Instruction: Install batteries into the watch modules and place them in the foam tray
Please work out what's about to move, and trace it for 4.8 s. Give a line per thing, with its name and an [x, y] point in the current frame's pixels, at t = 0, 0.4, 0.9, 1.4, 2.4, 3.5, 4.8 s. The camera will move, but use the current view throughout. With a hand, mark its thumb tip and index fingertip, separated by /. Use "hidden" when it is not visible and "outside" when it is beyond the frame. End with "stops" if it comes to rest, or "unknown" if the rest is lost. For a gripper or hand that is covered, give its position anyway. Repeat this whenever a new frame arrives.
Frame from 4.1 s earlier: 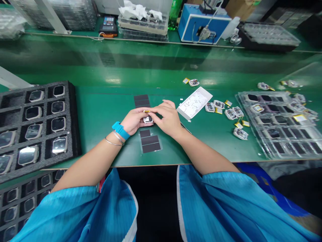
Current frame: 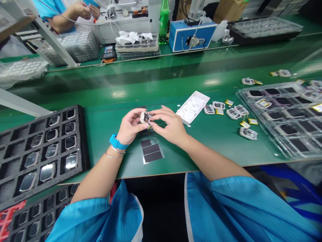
white watch module with battery: [145, 118] [147, 119] [147, 119] [147, 118] [148, 119] [145, 117] [146, 128]
left hand: [150, 126]/[145, 111] [152, 128]/[145, 113] [153, 127]/[145, 112] [152, 124]/[144, 111] [149, 123]/[146, 111] [145, 120]/[143, 109] [151, 123]/[149, 121]
right hand: [150, 122]/[149, 122] [151, 122]/[148, 124] [152, 122]/[148, 123] [156, 118]/[154, 118] [162, 111]/[160, 111] [148, 123]/[150, 113] [150, 118]/[145, 110]

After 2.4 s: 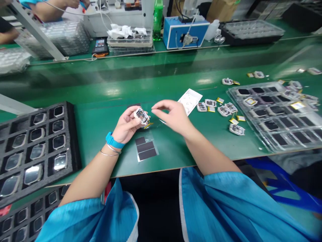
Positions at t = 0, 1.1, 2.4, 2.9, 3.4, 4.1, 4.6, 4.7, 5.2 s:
white watch module with battery: [141, 116] [138, 114] [141, 125] [131, 119] [131, 120] [131, 119] [136, 123] stops
left hand: [143, 120]/[140, 108] [139, 117]/[137, 106] [145, 120]/[143, 119] [133, 117]/[134, 116] [133, 117]/[133, 115] [133, 117]/[133, 115] [139, 118]/[138, 117] stops
right hand: [156, 108]/[154, 108] [142, 120]/[144, 111] [144, 115]/[138, 107] [142, 125]/[140, 126] [141, 124]/[141, 126] [140, 125]/[141, 127] [139, 120]/[144, 120] [138, 123]/[143, 120] [138, 124]/[144, 118]

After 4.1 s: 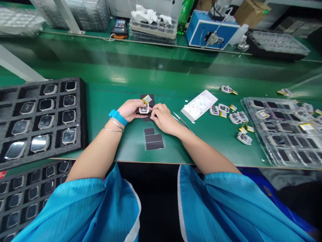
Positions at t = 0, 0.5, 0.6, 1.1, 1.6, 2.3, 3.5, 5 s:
white watch module with battery: [144, 108] [150, 113] [150, 113] [149, 114] [149, 111] [152, 114] [154, 106] hidden
white watch module with battery: [226, 89] [226, 89] [226, 89] [226, 89] [226, 89] [226, 89] [226, 89] [212, 81]
left hand: [146, 106]/[148, 105] [153, 108]/[152, 107] [153, 109]/[152, 108] [154, 110]/[152, 108] [155, 108]/[153, 105] [158, 112]/[156, 108] [160, 108]/[159, 102] unknown
right hand: [152, 116]/[151, 118] [155, 110]/[159, 110] [153, 112]/[158, 111] [152, 114]/[159, 109] [154, 111]/[154, 108] [157, 105]/[155, 105] [152, 112]/[154, 99] [206, 84]/[206, 75]

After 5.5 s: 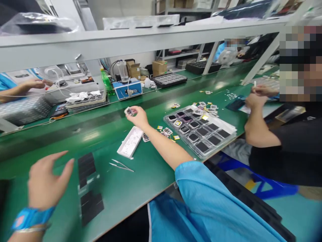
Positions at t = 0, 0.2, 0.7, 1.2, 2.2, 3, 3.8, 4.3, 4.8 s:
white watch module with battery: [132, 112] [127, 134] [127, 150] [118, 148] [5, 210] [49, 176] [58, 179] [48, 180] [15, 191]
left hand: [77, 158]/[74, 150] [121, 140]/[112, 129] [123, 152]/[116, 140] [123, 156]/[112, 144] [67, 175]/[77, 158] [89, 175]/[80, 166] [86, 176]/[87, 166] [88, 176]/[79, 165] [64, 180]/[76, 163]
right hand: [127, 117]/[129, 110] [119, 139]/[121, 129] [121, 148]/[119, 146] [120, 150]/[116, 155] [131, 139]/[129, 140] [84, 167]/[86, 166] [88, 172]/[87, 169] [87, 166]/[89, 163] [94, 155]/[94, 155]

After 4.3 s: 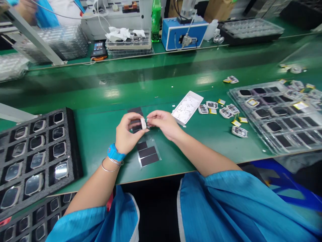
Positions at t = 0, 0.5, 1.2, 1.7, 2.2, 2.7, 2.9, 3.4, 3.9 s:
white watch module with battery: [143, 123] [137, 123] [142, 124] [136, 122] [144, 128] [146, 130] stops
left hand: [148, 129]/[140, 117] [137, 127]/[137, 113] [145, 129]/[142, 117] [135, 124]/[138, 114] [143, 129]/[146, 120] [147, 131]/[150, 122] stops
right hand: [147, 120]/[147, 117] [160, 111]/[157, 110] [149, 123]/[148, 128] [146, 134]/[145, 125] [149, 122]/[146, 115] [147, 122]/[143, 117] stops

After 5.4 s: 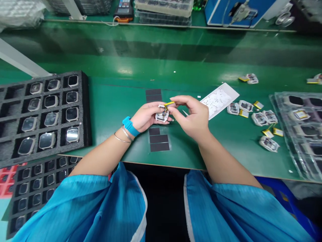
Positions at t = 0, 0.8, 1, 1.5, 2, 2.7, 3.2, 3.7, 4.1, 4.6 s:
metal tweezers: [186, 113] [186, 113] [186, 115] [188, 118] [215, 107] [192, 120] [188, 129] [180, 134] [175, 135] [186, 133]
left hand: [166, 110]/[171, 107] [163, 110]/[169, 102] [163, 107]/[168, 101] [162, 106]/[166, 99] [163, 106]/[167, 100] [166, 112]/[167, 98] [174, 115]/[167, 104] stops
right hand: [170, 107]/[169, 101] [171, 110]/[170, 105] [175, 108]/[173, 111] [187, 124]/[187, 114] [209, 96]/[201, 88] [170, 113]/[169, 113] [170, 119]/[164, 118] [167, 122]/[160, 123] [165, 121]/[158, 123] [170, 120]/[164, 118]

